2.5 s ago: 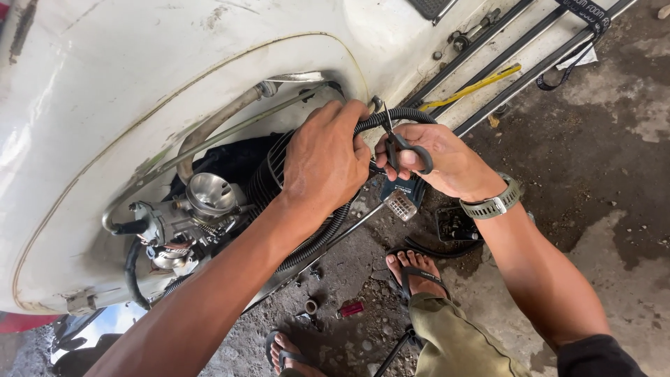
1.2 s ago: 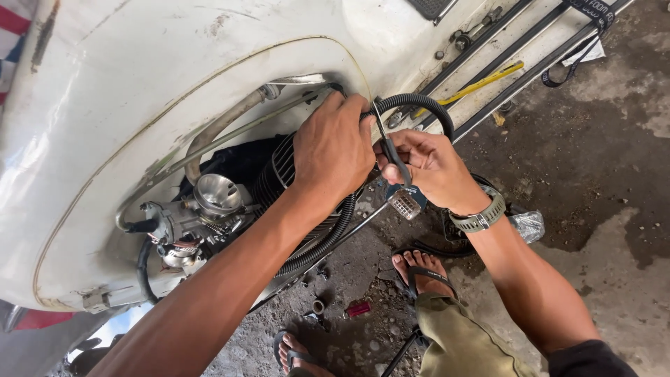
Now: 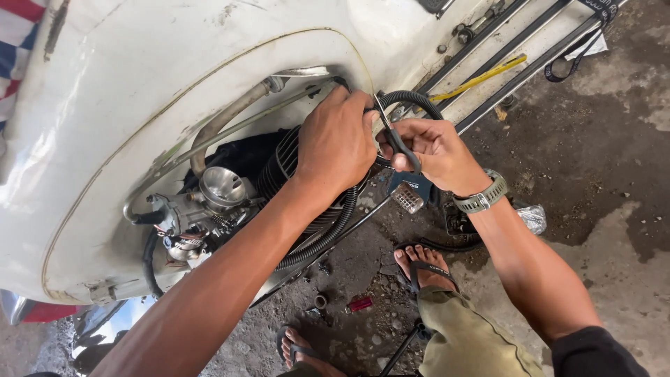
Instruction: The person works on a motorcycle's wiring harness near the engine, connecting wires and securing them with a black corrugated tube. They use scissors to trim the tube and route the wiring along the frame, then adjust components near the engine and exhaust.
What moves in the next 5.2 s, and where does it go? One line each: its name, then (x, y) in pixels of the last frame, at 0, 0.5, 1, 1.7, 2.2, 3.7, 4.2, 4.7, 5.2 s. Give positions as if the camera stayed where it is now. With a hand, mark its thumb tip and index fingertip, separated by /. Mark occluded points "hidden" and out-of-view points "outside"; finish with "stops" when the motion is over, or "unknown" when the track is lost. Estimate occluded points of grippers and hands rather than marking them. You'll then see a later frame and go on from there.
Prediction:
black-handled scissors: (394, 136) (398, 138) (394, 133) (404, 133) (404, 134) hidden (501, 185) stops
black corrugated tube piece: (427, 105) (439, 102) (432, 99) (429, 95) (429, 99) (425, 218) stops
left hand: (371, 113)/(370, 108) (372, 110)/(369, 105) (371, 109)/(370, 106) (371, 111)/(373, 108) (373, 115)/(373, 108) (346, 111)/(336, 102) (346, 109)/(337, 100) (347, 107)/(341, 95) (354, 109)/(345, 91)
right hand: (390, 160)/(381, 141) (400, 161)/(381, 147) (394, 156)/(379, 148) (404, 156)/(389, 145) (400, 162)/(392, 151) (462, 174)/(456, 164) (355, 100)/(355, 90) (353, 99)/(356, 94) (358, 97)/(361, 93)

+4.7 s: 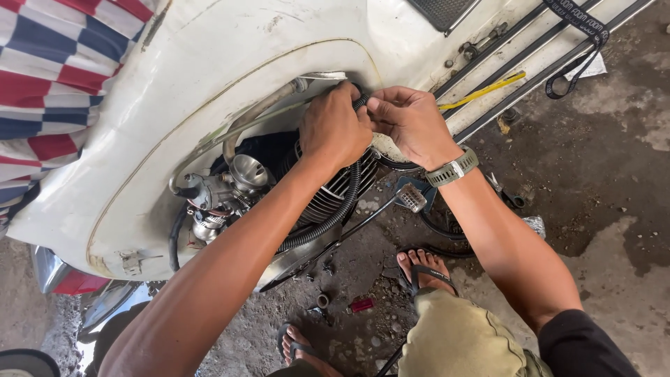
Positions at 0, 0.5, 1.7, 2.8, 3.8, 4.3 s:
black corrugated wiring tube: (347, 202) (348, 201) (362, 228) (311, 216) (272, 195) (270, 197)
left hand: (362, 106)/(357, 96) (368, 108)/(360, 92) (334, 232)/(291, 222) (235, 268)/(232, 262) (228, 251)/(214, 230) (215, 267)/(211, 239)
right hand: (368, 100)/(370, 96) (372, 98)/(374, 96) (356, 110)/(354, 125) (360, 99)/(367, 102) (343, 98)/(349, 94) (345, 101)/(347, 99)

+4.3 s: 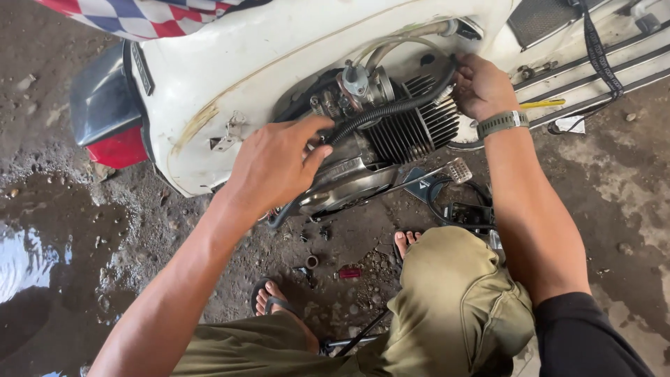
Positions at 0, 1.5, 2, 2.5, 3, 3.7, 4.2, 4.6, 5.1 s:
black corrugated wiring tube: (377, 112) (373, 114) (385, 118) (391, 157) (366, 170) stops
black spark plug cable with cap: (297, 102) (297, 102) (297, 102) (297, 102) (301, 102) (273, 106) (255, 153) (309, 165) (376, 103)
left hand: (331, 151)/(330, 125) (336, 160)/(332, 131) (348, 156)/(345, 134) (363, 179)/(356, 153) (285, 118)/(287, 104) (234, 134)/(229, 134) (219, 193)/(202, 182) (235, 205)/(234, 185) (250, 188)/(247, 178)
right hand: (457, 57)/(456, 56) (454, 61)/(451, 68) (460, 60)/(455, 66) (465, 87)/(466, 75) (463, 70)/(453, 63) (473, 95)/(464, 82) (330, 148)/(311, 89) (380, 105)/(389, 86) (512, 47)/(521, 26)

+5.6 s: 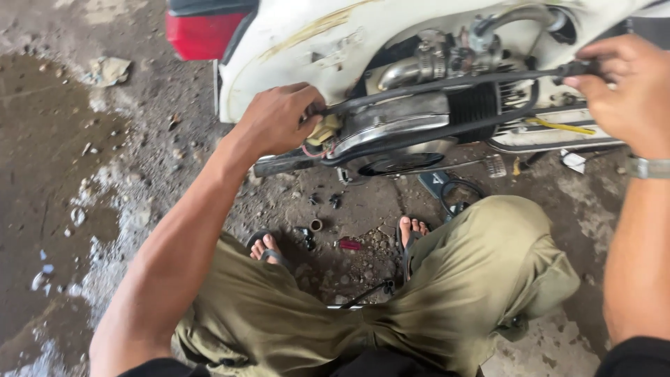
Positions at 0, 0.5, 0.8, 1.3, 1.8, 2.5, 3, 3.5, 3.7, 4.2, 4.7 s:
black spark plug cable with cap: (445, 83) (437, 84) (437, 87) (435, 94) (440, 104) (440, 107) (424, 95) (406, 95) (406, 97) (412, 93) (403, 96)
left hand: (321, 117)/(319, 109) (325, 117)/(323, 106) (326, 118)/(324, 104) (331, 121)/(338, 107) (349, 123)/(356, 109) (349, 115)/(359, 105) (290, 114)/(302, 97) (308, 137)/(318, 108) (307, 136)/(317, 107) (301, 143)/(308, 111) (263, 120)/(261, 98)
right hand: (569, 77)/(582, 54) (555, 76)/(555, 62) (549, 81)/(548, 70) (546, 85)/(544, 79) (543, 87)/(537, 75) (539, 85)/(538, 80) (552, 86)/(547, 63) (472, 114)/(466, 92) (444, 128)/(440, 106) (348, 166)/(345, 156) (340, 163)/(348, 155)

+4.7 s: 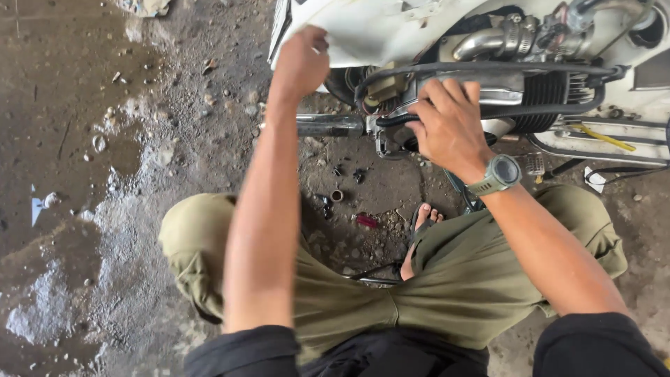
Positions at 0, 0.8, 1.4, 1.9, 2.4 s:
black corrugated wiring tube: (497, 111) (499, 122) (495, 127) (481, 123) (481, 123)
left hand: (328, 68)/(328, 46) (375, 127)/(384, 127) (369, 119)/(378, 118) (385, 161)/(410, 170) (427, 184)/(432, 188)
right hand: (403, 122)/(414, 115) (403, 122)/(408, 114) (405, 131)/(410, 112) (640, 166)/(623, 136) (617, 224)/(607, 215)

